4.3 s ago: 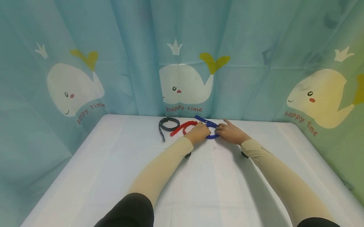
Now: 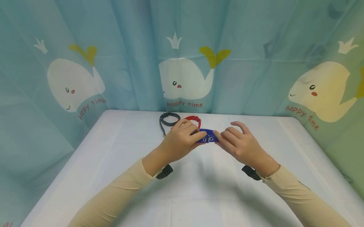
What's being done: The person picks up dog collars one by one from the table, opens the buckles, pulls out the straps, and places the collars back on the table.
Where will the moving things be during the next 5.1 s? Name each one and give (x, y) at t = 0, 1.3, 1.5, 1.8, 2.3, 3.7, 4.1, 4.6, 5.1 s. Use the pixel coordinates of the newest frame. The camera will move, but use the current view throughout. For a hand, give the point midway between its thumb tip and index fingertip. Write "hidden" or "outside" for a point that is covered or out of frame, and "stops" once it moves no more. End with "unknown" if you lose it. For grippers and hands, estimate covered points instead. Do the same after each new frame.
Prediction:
blue dog collar: (207, 137) (205, 137) (205, 136) (205, 139) (204, 138) (198, 137) (199, 137) (200, 137) (199, 141)
left hand: (204, 140) (206, 142) (207, 141) (207, 141) (207, 138) (197, 138) (198, 138) (198, 139) (198, 145)
right hand: (214, 137) (218, 131) (215, 133) (216, 133) (209, 146) (218, 137) (219, 137) (218, 137) (218, 140)

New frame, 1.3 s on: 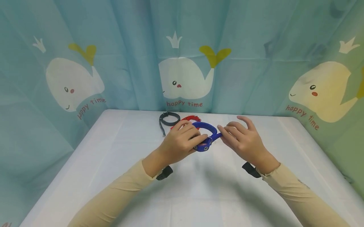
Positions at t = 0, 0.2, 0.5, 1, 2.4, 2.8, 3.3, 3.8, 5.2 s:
blue dog collar: (205, 137) (205, 136) (205, 139) (204, 138) (198, 138) (199, 137) (200, 137) (199, 141) (201, 139)
left hand: (206, 142) (207, 142) (207, 142) (207, 139) (197, 138) (198, 138) (198, 139) (198, 145) (199, 139)
right hand: (218, 132) (215, 133) (216, 133) (209, 146) (218, 137) (219, 137) (218, 138) (218, 140) (216, 141)

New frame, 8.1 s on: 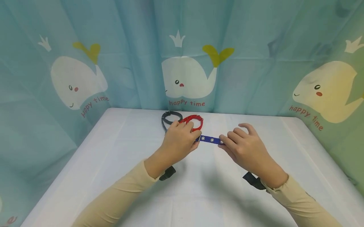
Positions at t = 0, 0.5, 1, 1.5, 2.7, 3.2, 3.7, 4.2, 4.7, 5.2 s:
blue dog collar: (205, 139) (205, 140) (207, 141) (209, 141) (208, 140) (209, 144) (211, 142) (211, 143) (208, 144) (209, 147)
left hand: (199, 138) (202, 141) (204, 140) (206, 140) (207, 140) (209, 142) (206, 142) (207, 143) (200, 144) (207, 146)

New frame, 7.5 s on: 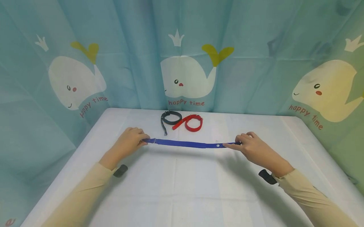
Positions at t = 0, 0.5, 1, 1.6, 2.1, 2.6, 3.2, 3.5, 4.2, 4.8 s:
blue dog collar: (191, 144) (180, 154) (174, 154) (175, 155) (178, 157) stops
red dog collar: (191, 123) (191, 123) (191, 123) (191, 123) (191, 123) (194, 124) (195, 127) (196, 130) (199, 134) (201, 137)
left hand: (147, 143) (135, 152) (128, 152) (138, 154) (167, 135) (189, 129) (189, 132) (189, 136) (194, 145) (194, 147)
right hand: (233, 146) (222, 156) (214, 160) (213, 160) (203, 135) (201, 127) (202, 130) (205, 134) (207, 142) (211, 144)

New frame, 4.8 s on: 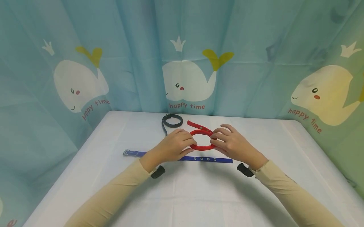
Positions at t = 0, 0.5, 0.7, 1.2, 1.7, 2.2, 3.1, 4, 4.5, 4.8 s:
red dog collar: (202, 138) (203, 140) (204, 141) (203, 140) (205, 143) (204, 142) (206, 144) stops
left hand: (195, 149) (196, 150) (196, 151) (205, 149) (204, 149) (200, 144) (204, 144) stops

